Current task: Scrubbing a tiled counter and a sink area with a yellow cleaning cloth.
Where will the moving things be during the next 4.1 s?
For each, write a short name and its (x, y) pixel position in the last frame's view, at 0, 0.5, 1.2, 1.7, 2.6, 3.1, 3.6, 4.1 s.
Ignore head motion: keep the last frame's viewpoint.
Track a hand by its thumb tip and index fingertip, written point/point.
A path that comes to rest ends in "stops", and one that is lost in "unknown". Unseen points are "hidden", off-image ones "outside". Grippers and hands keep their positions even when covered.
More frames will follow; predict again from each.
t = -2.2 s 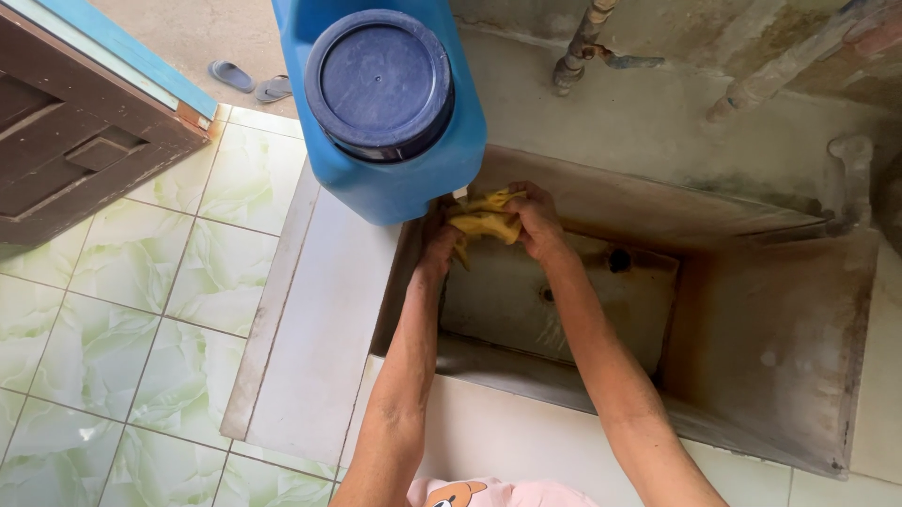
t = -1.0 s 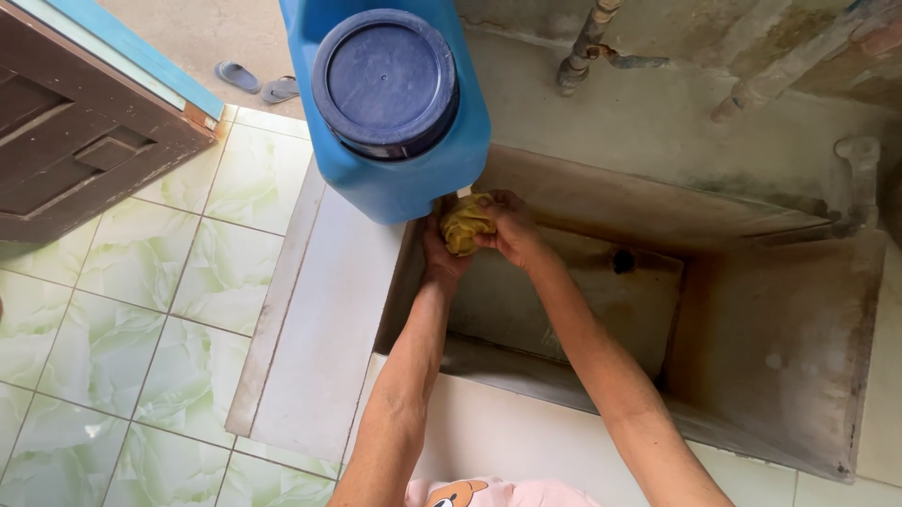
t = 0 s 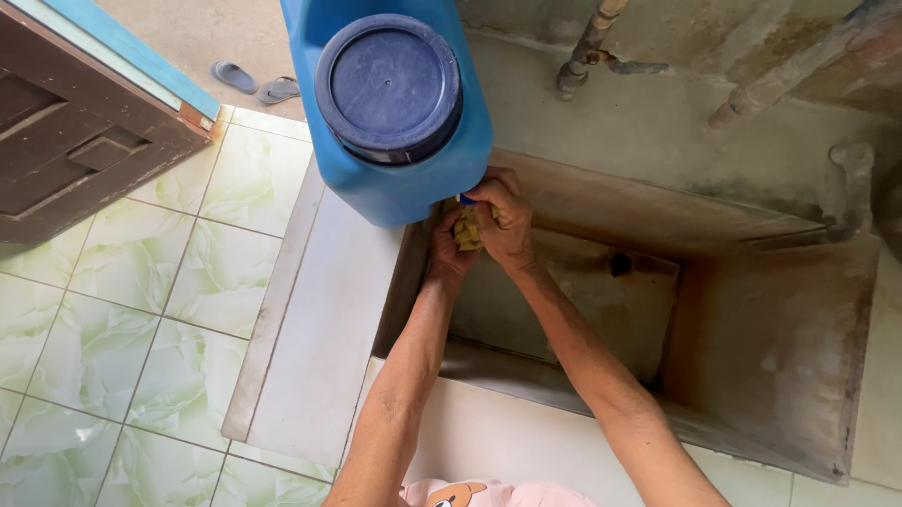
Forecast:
yellow cleaning cloth: (468, 231) (510, 250) (542, 264) (546, 254) (552, 236) (549, 258) (552, 278) hidden
left hand: (457, 206)/(467, 199) (502, 226)/(504, 219) (561, 225)/(561, 245) (561, 209)/(560, 233) (578, 214)/(567, 230) (552, 197)/(562, 196) (567, 225)/(576, 259) (572, 223)/(572, 248)
right hand: (478, 194)/(476, 189) (545, 212)/(506, 220) (522, 276)/(522, 283) (520, 274)/(533, 268) (517, 258)/(528, 258) (566, 263)/(531, 229) (523, 301)/(531, 289) (512, 277)/(520, 271)

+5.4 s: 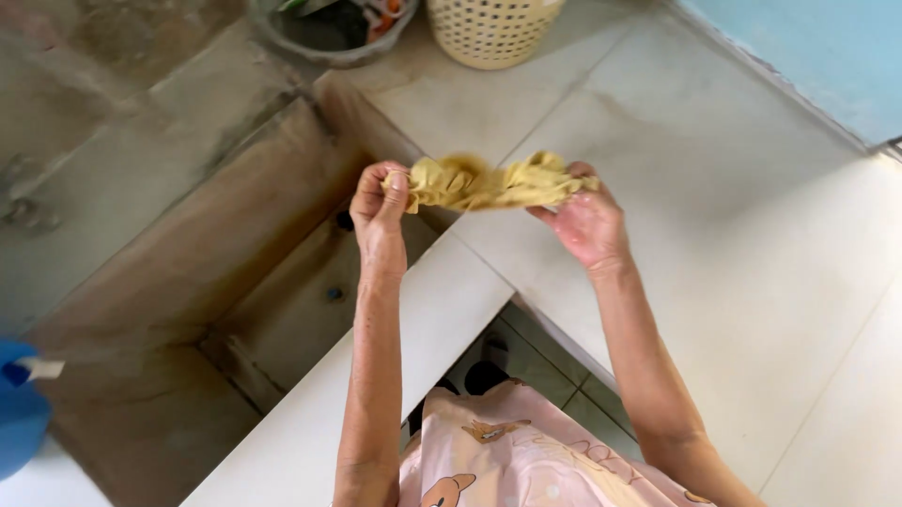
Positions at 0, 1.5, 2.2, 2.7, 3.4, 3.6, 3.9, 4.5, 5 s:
yellow cleaning cloth: (486, 184) (716, 182) (698, 175) (746, 137) (701, 156) (731, 115) (638, 195) (635, 190) (683, 205)
left hand: (398, 173)/(402, 174) (657, 94)/(660, 107) (688, 137)/(704, 149) (698, 107)/(705, 75) (659, 65)/(664, 53) (669, 28)/(673, 18) (559, 156)/(563, 130) (589, 175)/(592, 135) (670, 178)/(666, 169)
right hand: (573, 196)/(568, 176) (797, 176)/(795, 174) (723, 201)/(713, 199) (802, 182)/(829, 143) (823, 155)/(855, 127) (858, 145)/(878, 125) (673, 270)/(685, 251) (655, 226)/(685, 195) (736, 223)/(738, 218)

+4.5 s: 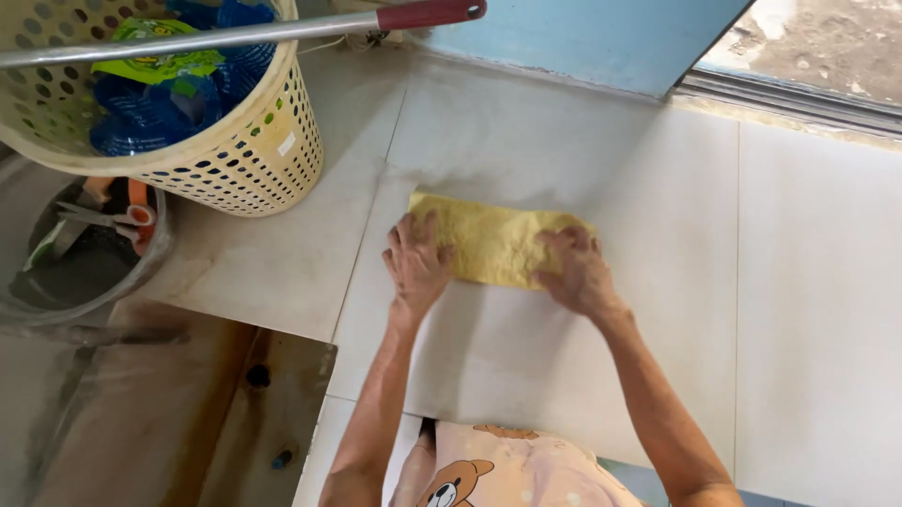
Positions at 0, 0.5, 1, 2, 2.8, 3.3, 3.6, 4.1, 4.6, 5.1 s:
yellow cleaning cloth: (499, 244) (546, 242) (551, 238) (510, 137) (472, 79) (447, 36) (460, 73) (453, 211) (388, 80) (368, 187)
left hand: (451, 251)/(430, 213) (519, 224)/(512, 213) (511, 247)/(504, 224) (445, 93)/(451, 87) (454, 81)/(450, 67) (451, 59)/(439, 30) (452, 84)/(447, 73) (429, 216)/(432, 209) (365, 84)/(368, 82) (360, 225)/(360, 195)
right hand: (536, 268)/(544, 227) (604, 221)/(603, 211) (537, 284)/(537, 250) (555, 112)/(566, 112) (486, 71)/(481, 53) (461, 47)/(458, 42) (483, 83)/(468, 66) (476, 215)/(461, 210) (416, 82)/(406, 62) (401, 192)/(379, 173)

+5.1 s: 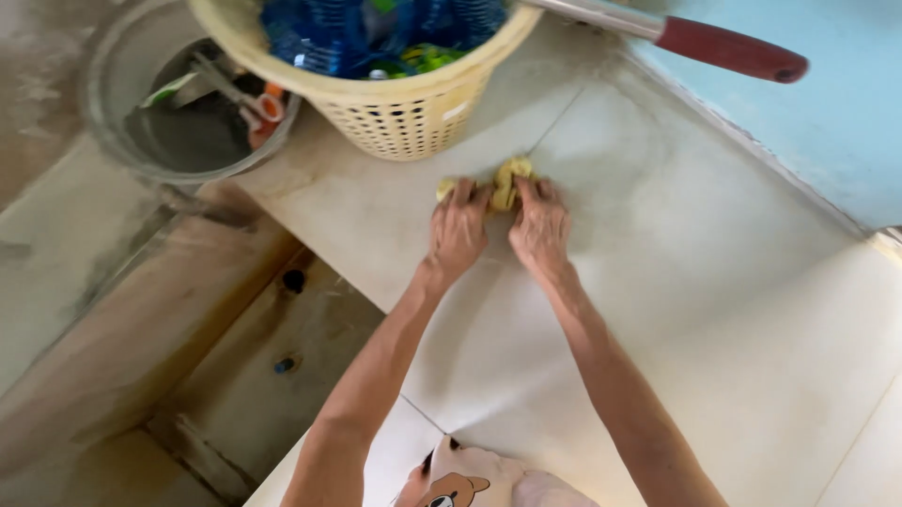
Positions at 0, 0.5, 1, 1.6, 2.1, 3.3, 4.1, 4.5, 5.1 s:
yellow cleaning cloth: (499, 187) (310, 213) (294, 190) (453, 215) (482, 161) (520, 309) (643, 99) (631, 135) (578, 295)
left hand: (473, 220)/(488, 192) (290, 241)/(281, 215) (287, 216)/(283, 194) (456, 239)/(453, 206) (470, 183)/(480, 154) (496, 318)/(513, 311) (610, 114)/(632, 101) (612, 136)/(618, 122) (557, 312)/(565, 294)
right hand: (528, 207)/(517, 179) (357, 217)/(335, 200) (337, 188)/(304, 178) (491, 239)/(476, 231) (509, 193)/(494, 176) (537, 336)/(526, 328) (659, 137)/(658, 113) (648, 170)/(648, 143) (598, 321)/(592, 302)

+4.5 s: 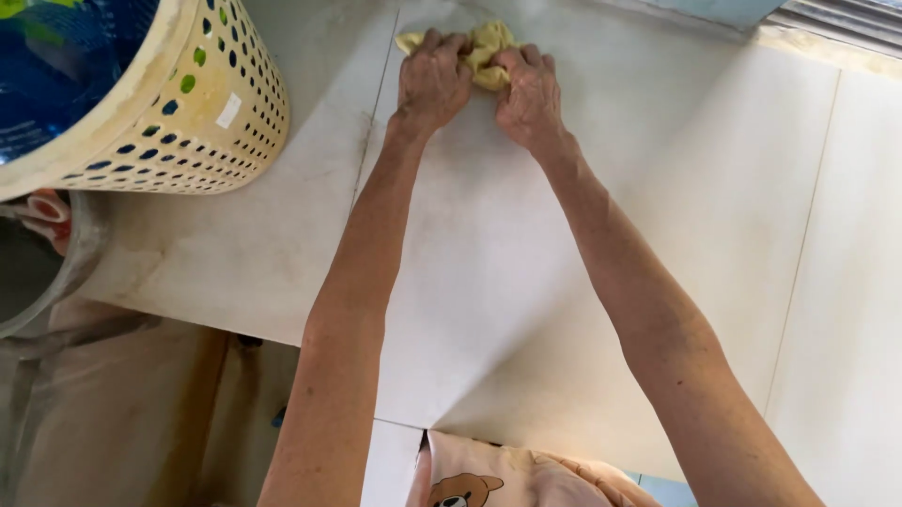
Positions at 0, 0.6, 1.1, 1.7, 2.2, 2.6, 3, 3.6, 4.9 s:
yellow cleaning cloth: (479, 56) (494, 252) (499, 438) (584, 283) (571, 365) (575, 453) (623, 415) (650, 244) (656, 444)
left hand: (463, 67)/(461, 49) (481, 280)/(480, 258) (483, 469)/(486, 443) (553, 286)/(566, 265) (551, 382)/(559, 358) (554, 471)/(569, 449) (597, 432)/(612, 415) (623, 251)/(638, 247) (634, 462)/(647, 440)
right hand: (514, 85)/(498, 58) (529, 267)/(513, 251) (537, 455)/(523, 443) (629, 315)/(612, 283) (590, 386)/(584, 373) (604, 477)/(594, 464) (635, 444)/(648, 432) (675, 259)/(680, 256) (678, 473)/(677, 459)

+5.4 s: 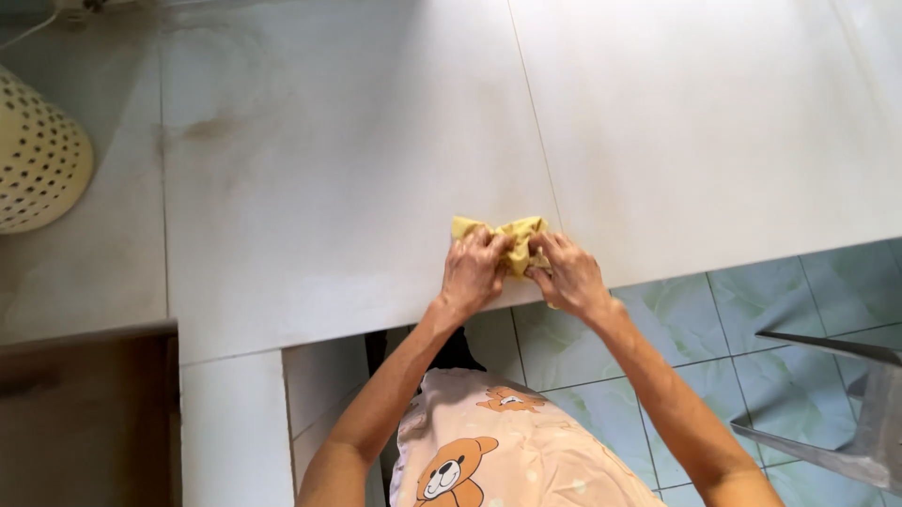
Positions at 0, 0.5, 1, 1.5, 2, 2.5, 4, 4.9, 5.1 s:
yellow cleaning cloth: (513, 241) (494, 140) (478, 16) (490, 55) (538, 181) (575, 266) (318, 323) (348, 282) (368, 302)
left hand: (501, 267)/(507, 244) (485, 154)/(489, 139) (489, 34)/(474, 13) (483, 78)/(491, 52) (532, 204)/(542, 179) (584, 287)/(580, 261) (317, 338)/(311, 323) (355, 298)/(345, 282) (366, 323)/(369, 305)
right hand: (533, 272)/(532, 251) (506, 157)/(508, 140) (491, 25)/(493, 12) (504, 62)/(507, 49) (558, 195)/(559, 186) (591, 282)/(599, 274) (340, 339)/(330, 323) (372, 295)/(364, 279) (390, 319)/(386, 305)

